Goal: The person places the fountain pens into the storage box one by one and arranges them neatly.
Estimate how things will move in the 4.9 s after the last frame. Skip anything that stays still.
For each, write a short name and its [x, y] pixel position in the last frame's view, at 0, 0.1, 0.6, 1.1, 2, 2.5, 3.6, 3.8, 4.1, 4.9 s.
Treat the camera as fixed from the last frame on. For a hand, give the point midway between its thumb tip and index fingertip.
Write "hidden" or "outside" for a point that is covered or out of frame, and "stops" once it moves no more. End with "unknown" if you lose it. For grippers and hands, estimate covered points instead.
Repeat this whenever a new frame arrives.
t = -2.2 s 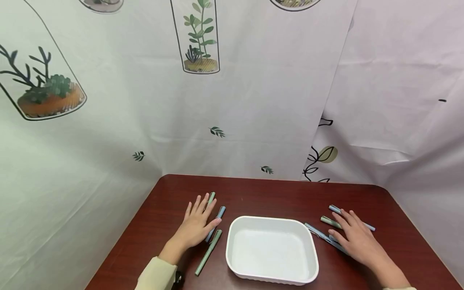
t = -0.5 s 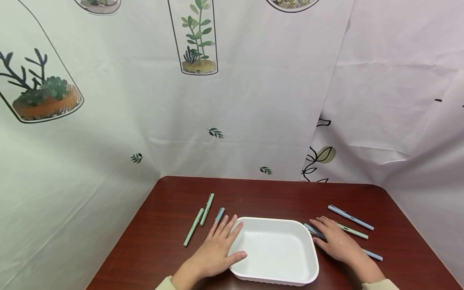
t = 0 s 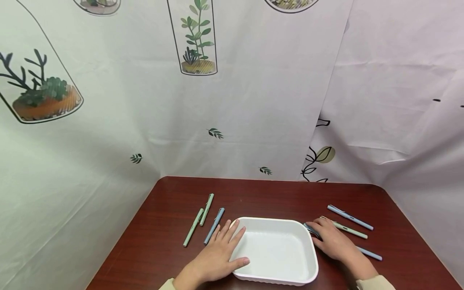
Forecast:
blue fountain pen: [315, 233] [315, 233] [318, 234] [329, 233] [318, 227] [303, 234] [282, 239] [278, 240] [272, 242] [259, 247]
right hand: [307, 234] [307, 234] [306, 234] [317, 218] [314, 208] [299, 216] [279, 225] [275, 226] [269, 229] [257, 237]

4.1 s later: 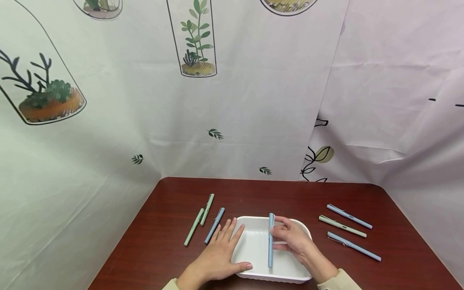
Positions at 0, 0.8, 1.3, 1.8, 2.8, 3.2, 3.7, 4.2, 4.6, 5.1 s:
blue fountain pen: [271, 240] [259, 245] [252, 247] [247, 246] stops
right hand: [269, 228] [256, 235] [248, 239] [243, 242] [245, 245] [247, 244] [261, 237] [290, 228] [312, 231] [331, 238]

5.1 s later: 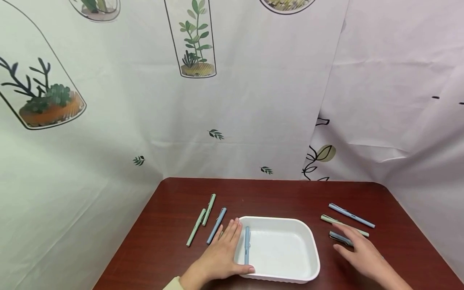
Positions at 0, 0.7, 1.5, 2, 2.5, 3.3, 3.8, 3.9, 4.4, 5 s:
blue fountain pen: [345, 241] [345, 241] [345, 241] [348, 246] [346, 250] [327, 239] [311, 239] [307, 238] [292, 238] [277, 241]
right hand: [333, 238] [344, 245] [345, 246] [345, 245] [340, 239] [324, 229] [305, 230] [302, 230] [290, 229] [274, 234]

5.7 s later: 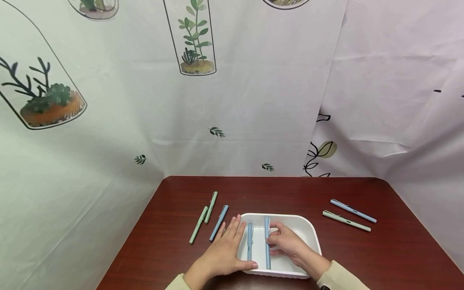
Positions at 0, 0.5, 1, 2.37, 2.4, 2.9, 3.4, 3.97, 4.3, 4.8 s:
blue fountain pen: [268, 243] [259, 245] stops
right hand: [264, 238] [257, 244] [254, 245] [275, 233] [277, 233] [301, 219] [321, 215] [329, 217] [332, 218] [335, 219]

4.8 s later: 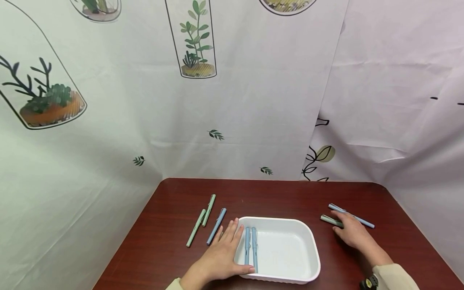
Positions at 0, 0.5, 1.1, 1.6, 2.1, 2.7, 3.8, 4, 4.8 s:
green fountain pen: [338, 224] [336, 224] [334, 225] [329, 228] [315, 224] [310, 226] [281, 235] [277, 239] [269, 246]
right hand: [333, 223] [332, 224] [329, 223] [322, 219] [314, 216] [307, 215] [280, 222] [276, 225] [267, 233]

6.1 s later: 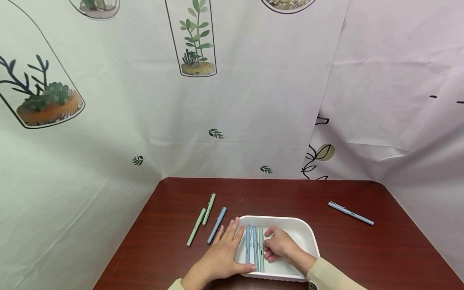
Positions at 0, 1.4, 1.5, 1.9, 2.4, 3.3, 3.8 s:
right hand: [263, 244] [307, 215] [310, 214] [321, 209] [327, 206] [338, 208] [341, 209]

